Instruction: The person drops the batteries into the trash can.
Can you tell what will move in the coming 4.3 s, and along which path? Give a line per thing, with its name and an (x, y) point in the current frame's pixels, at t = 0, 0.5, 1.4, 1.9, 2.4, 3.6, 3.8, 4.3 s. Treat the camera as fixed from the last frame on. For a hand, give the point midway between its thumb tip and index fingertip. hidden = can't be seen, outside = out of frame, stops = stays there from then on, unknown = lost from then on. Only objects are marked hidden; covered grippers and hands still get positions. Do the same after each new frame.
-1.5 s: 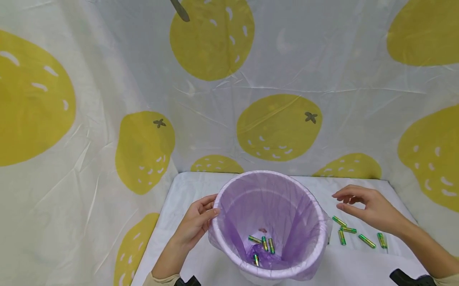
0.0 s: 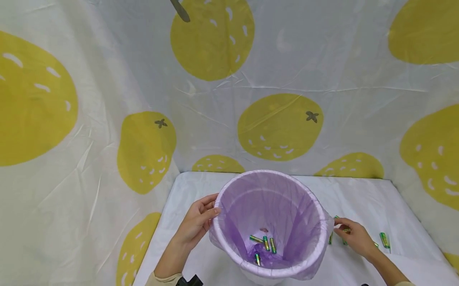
green and gold battery: (331, 238) (331, 238) (340, 233) (344, 226) (343, 216) (344, 196) (341, 193) (326, 190)
right hand: (339, 228) (335, 236) (338, 235) (344, 227) (348, 219) (350, 200) (347, 198) (334, 194)

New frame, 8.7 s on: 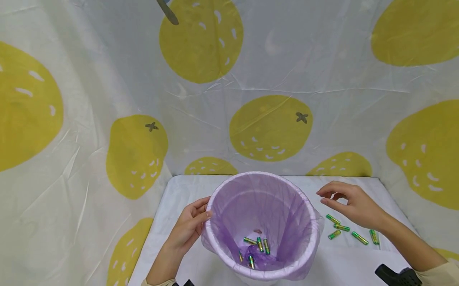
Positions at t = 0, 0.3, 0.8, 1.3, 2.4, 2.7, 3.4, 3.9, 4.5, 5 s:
green and gold battery: (334, 234) (334, 234) (334, 234) (334, 234) (335, 234) (337, 235) (338, 234) (340, 227) (338, 217) (337, 206)
right hand: (326, 201) (331, 207) (335, 211) (337, 214) (339, 234) (340, 239) (340, 236) (342, 228) (340, 218) (338, 207)

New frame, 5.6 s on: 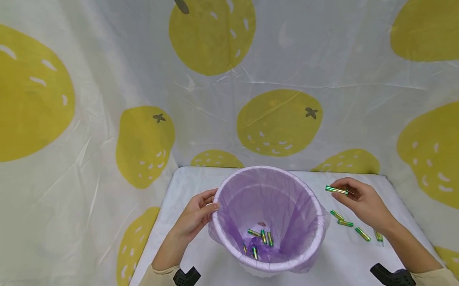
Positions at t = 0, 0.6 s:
green and gold battery: (336, 191) (312, 203)
right hand: (338, 194) (317, 207)

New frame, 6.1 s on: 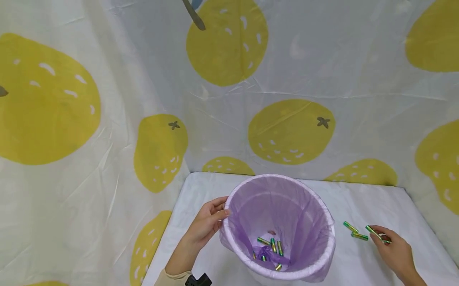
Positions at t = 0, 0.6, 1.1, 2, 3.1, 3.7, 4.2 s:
green and gold battery: (375, 234) (383, 228) (374, 213) (362, 197) (330, 194) (293, 222) (281, 253)
right hand: (378, 232) (385, 226) (376, 213) (363, 200) (330, 199) (315, 190) unknown

